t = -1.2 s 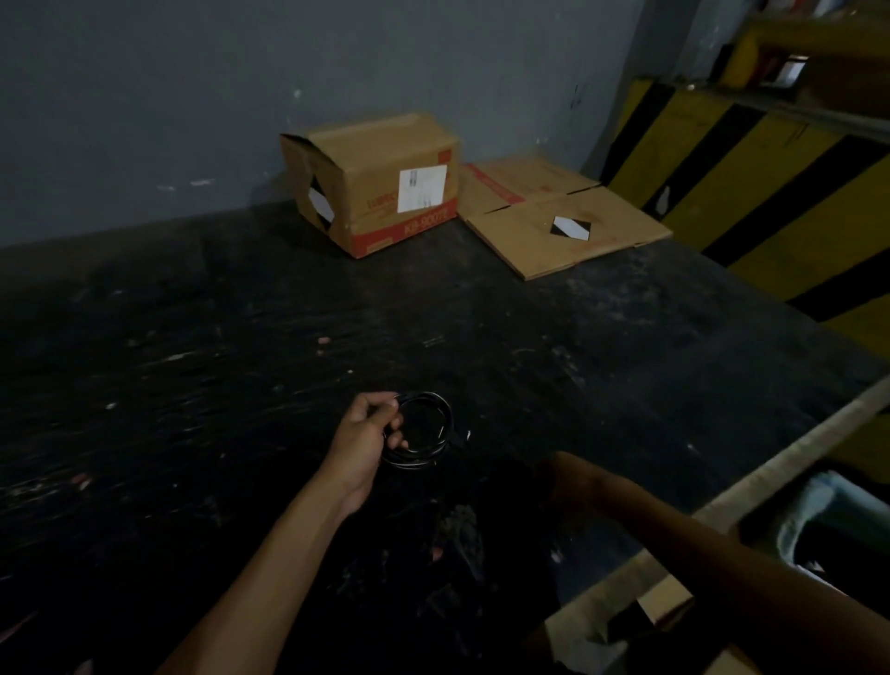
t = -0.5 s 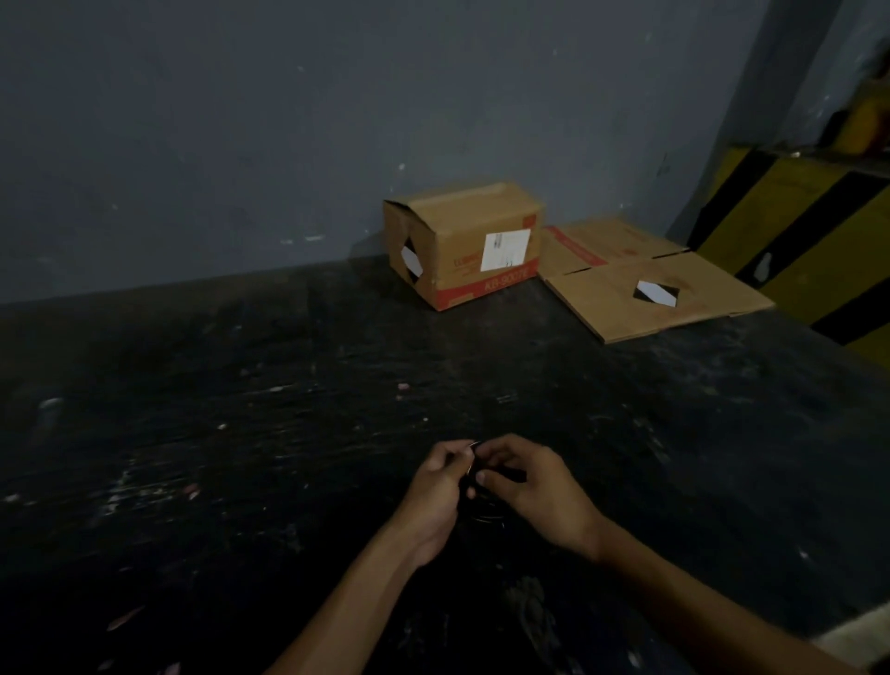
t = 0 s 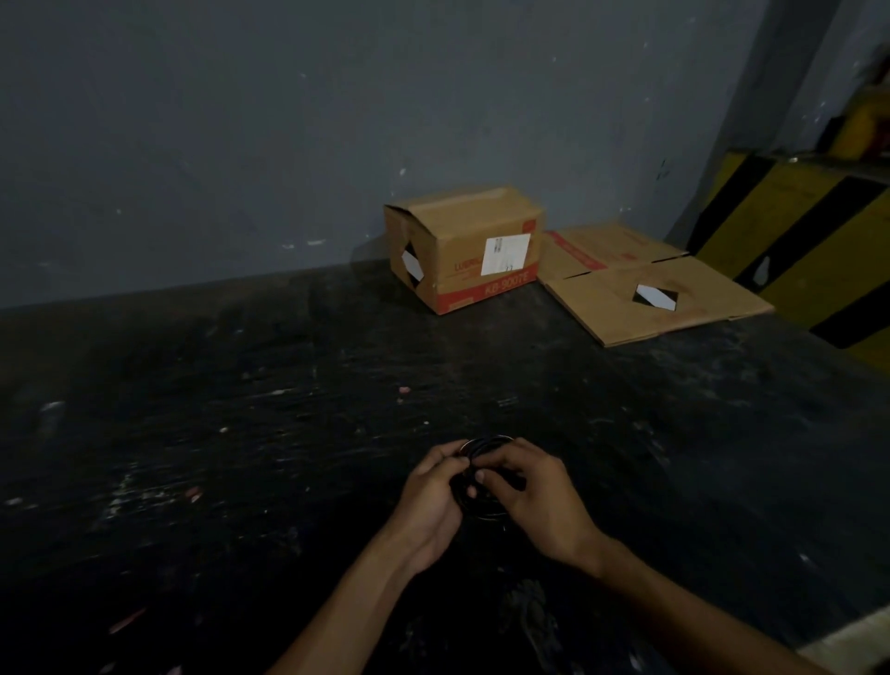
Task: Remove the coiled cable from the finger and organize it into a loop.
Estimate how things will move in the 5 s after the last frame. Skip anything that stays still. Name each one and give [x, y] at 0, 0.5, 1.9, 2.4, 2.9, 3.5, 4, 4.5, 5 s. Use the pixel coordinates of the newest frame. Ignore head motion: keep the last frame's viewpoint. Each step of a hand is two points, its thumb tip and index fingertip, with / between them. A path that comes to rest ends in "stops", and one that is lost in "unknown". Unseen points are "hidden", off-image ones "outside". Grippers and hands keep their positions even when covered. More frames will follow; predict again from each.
coiled black cable: [488, 477] [474, 465] [473, 458] [486, 466] [477, 480] [471, 497] [476, 531] [474, 531] [463, 492]
left hand: [468, 463]/[479, 446] [452, 451]/[470, 444] [450, 438]/[462, 427] [473, 453]/[489, 439] [471, 457]/[452, 426] [472, 487]/[462, 466] [484, 520]/[463, 484] [486, 503]/[462, 475] [446, 490]/[434, 474]
right hand: [478, 474]/[468, 462] [473, 471]/[467, 476] [488, 470]/[478, 504] [482, 458]/[467, 479] [488, 462]/[484, 465] [481, 480]/[471, 465] [488, 486]/[483, 489] [492, 481]/[483, 483] [490, 450]/[489, 447]

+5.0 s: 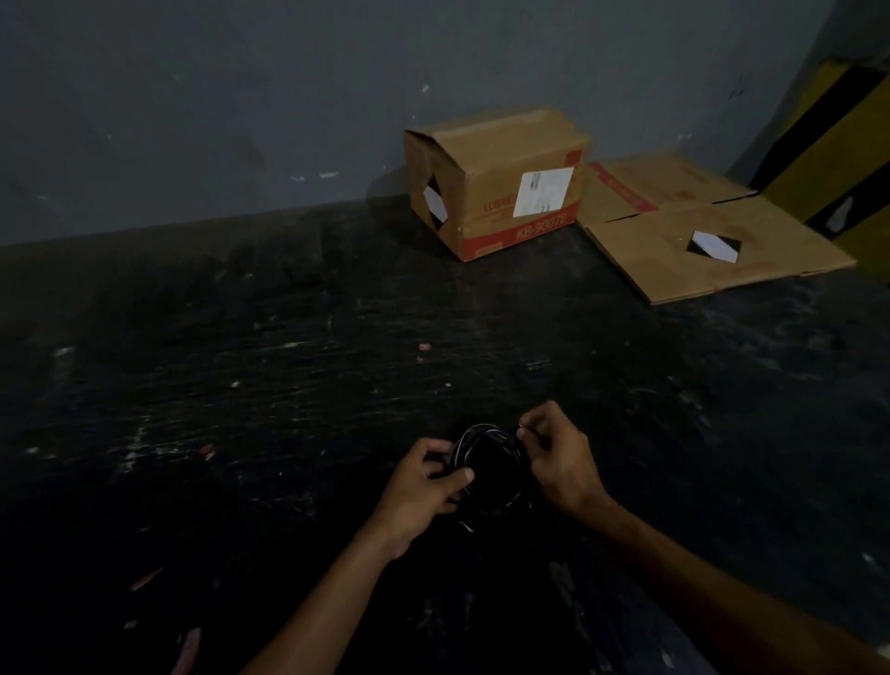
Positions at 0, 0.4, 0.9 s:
coiled black cable: [489, 473] [456, 450] [454, 453]
left hand: [471, 471]/[457, 451] [435, 447]/[427, 436] [429, 448]/[426, 443]
right hand: [521, 428]/[521, 426] [497, 442]/[480, 436] [492, 448]/[474, 435]

